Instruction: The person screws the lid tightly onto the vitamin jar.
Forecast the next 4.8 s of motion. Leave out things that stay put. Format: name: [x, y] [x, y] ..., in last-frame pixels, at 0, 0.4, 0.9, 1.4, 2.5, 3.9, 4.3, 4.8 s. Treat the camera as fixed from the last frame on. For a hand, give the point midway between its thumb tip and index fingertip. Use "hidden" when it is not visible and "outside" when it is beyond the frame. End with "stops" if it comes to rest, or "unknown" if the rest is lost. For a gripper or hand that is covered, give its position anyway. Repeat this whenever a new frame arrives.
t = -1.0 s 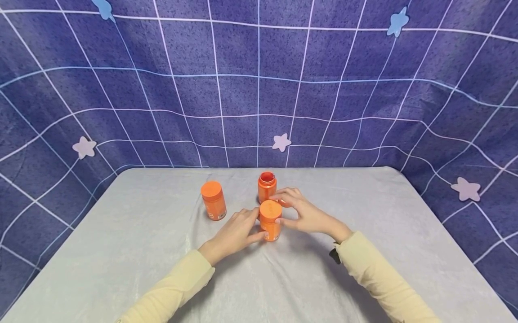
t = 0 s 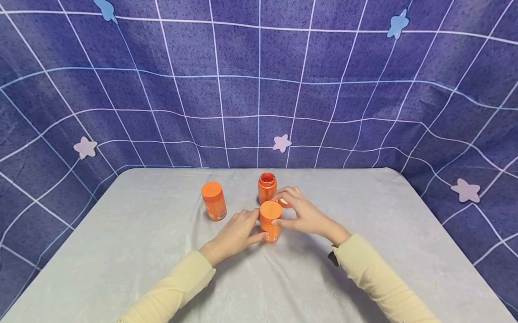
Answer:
orange vitamin jar with cap: [270, 223] [271, 222] [271, 222] [271, 222] [271, 223] [254, 218] [246, 217] [236, 215]
left hand: [259, 227] [259, 227] [259, 227] [260, 226] [260, 225] [246, 222] [238, 220] [228, 218]
right hand: [267, 212] [267, 212] [266, 212] [266, 212] [267, 213] [282, 199] stops

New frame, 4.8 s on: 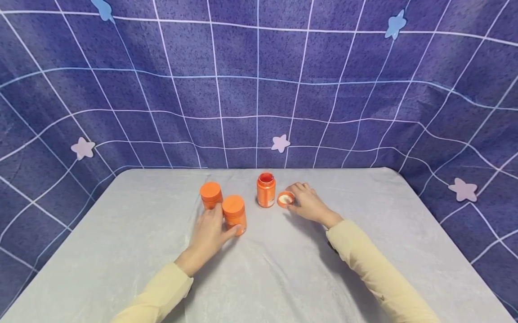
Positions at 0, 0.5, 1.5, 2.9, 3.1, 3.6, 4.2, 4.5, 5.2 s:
orange lid with white liner: [285, 199] [285, 199] [285, 199] [288, 197] [289, 197] [293, 197] stops
left hand: [227, 219] [223, 219] [224, 203] [250, 190] [254, 189] [258, 187] stops

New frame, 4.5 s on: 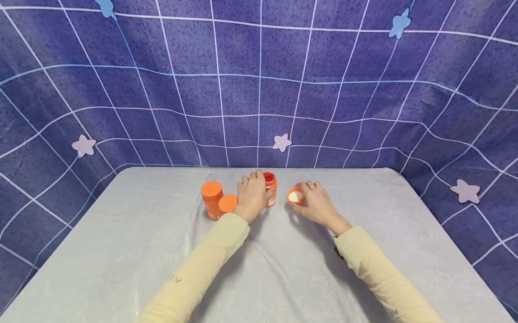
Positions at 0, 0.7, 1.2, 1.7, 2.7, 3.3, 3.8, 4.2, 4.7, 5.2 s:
orange vitamin jar: [270, 189] [271, 190] [273, 195] [276, 201] [281, 216] stops
left hand: [262, 183] [262, 184] [265, 190] [268, 196] [274, 211] [274, 212] [273, 214] [272, 219] stops

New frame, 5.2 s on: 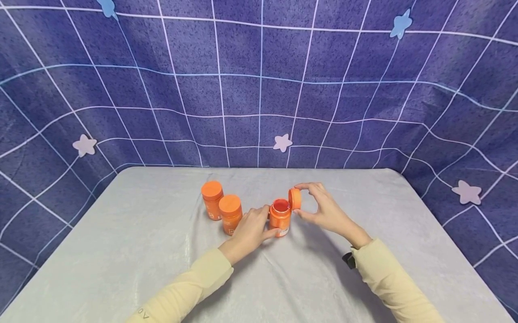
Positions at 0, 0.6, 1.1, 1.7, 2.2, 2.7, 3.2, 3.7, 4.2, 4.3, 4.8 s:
orange lid with white liner: [295, 199] [288, 199] [284, 201] [283, 202] stops
right hand: [290, 200] [284, 200] [280, 203] stops

